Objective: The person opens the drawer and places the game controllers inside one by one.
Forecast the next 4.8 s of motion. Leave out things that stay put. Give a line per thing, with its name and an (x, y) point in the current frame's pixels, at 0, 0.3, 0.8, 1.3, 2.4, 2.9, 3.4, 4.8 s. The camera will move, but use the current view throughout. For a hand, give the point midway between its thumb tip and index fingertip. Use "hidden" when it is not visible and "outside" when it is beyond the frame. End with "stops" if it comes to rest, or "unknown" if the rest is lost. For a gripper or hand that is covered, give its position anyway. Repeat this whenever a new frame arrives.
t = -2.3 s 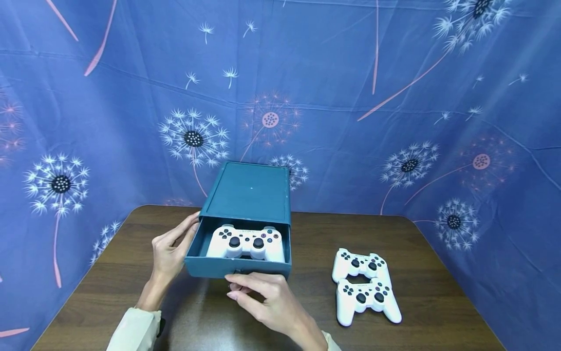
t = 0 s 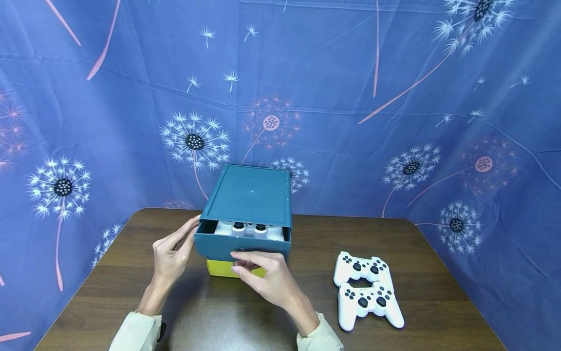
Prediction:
teal drawer with ring pull: (243, 246) (244, 243) (244, 240) (245, 235) stops
right hand: (236, 267) (237, 263) (239, 258) (239, 254) (240, 250) (241, 250) (260, 261) (241, 271)

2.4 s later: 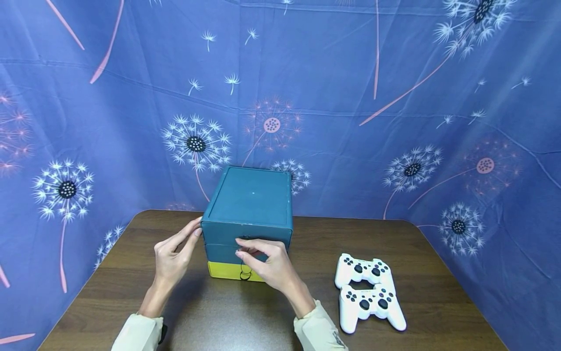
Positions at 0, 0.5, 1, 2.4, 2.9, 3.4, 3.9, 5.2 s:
right hand: (241, 251) (242, 251) (261, 262) (241, 272) (241, 273) (240, 274) (240, 278) (237, 292)

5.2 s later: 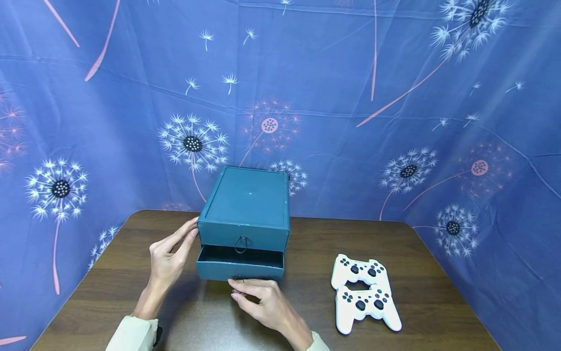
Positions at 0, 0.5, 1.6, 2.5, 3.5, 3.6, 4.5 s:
teal drawer with ring pull: (241, 265) (240, 268) (238, 275) (237, 282) stops
right hand: (234, 293) (233, 299) (229, 317) (226, 332) (225, 343) (225, 343) (275, 349)

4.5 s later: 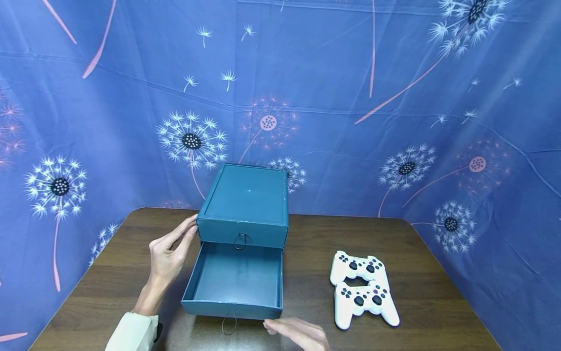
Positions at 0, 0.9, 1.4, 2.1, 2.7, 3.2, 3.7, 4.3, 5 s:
right hand: (274, 344) (310, 325) (326, 311) (346, 299) (363, 291) (376, 287) (385, 284) (393, 282) (399, 282)

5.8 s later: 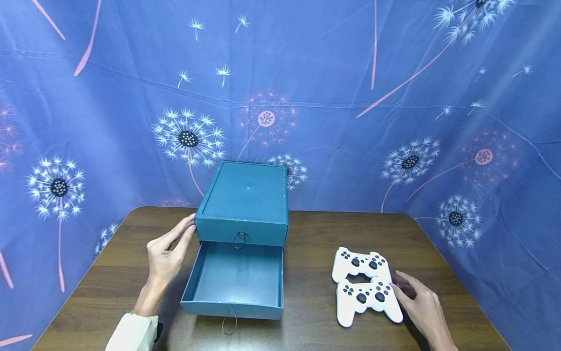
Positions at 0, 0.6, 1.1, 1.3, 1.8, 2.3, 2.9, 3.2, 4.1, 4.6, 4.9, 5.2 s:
white game controller: (362, 263) (362, 263) (362, 263) (362, 263) (363, 263) (365, 265) (363, 266) (366, 265) (361, 264) (353, 269) (343, 272) (333, 272)
white game controller: (368, 296) (361, 297) (359, 297) (359, 297) (358, 297) (354, 300) stops
right hand: (401, 282) (393, 278) (392, 277) (392, 276) (392, 275) (393, 277) (392, 278) (394, 278) (391, 278) (383, 283) (374, 284) (364, 283)

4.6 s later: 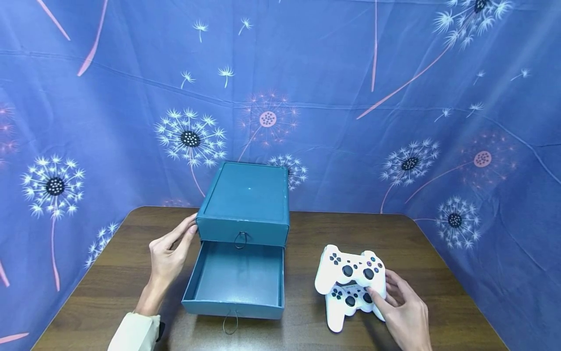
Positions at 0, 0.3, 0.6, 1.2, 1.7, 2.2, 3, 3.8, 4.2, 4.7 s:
white game controller: (354, 269) (345, 272) (334, 272) (312, 272) (290, 273) (270, 273) (253, 269) (247, 264) (247, 269) (245, 270)
right hand: (384, 283) (375, 284) (366, 283) (343, 281) (322, 282) (303, 280) (287, 276) (280, 272) (276, 277) (272, 279)

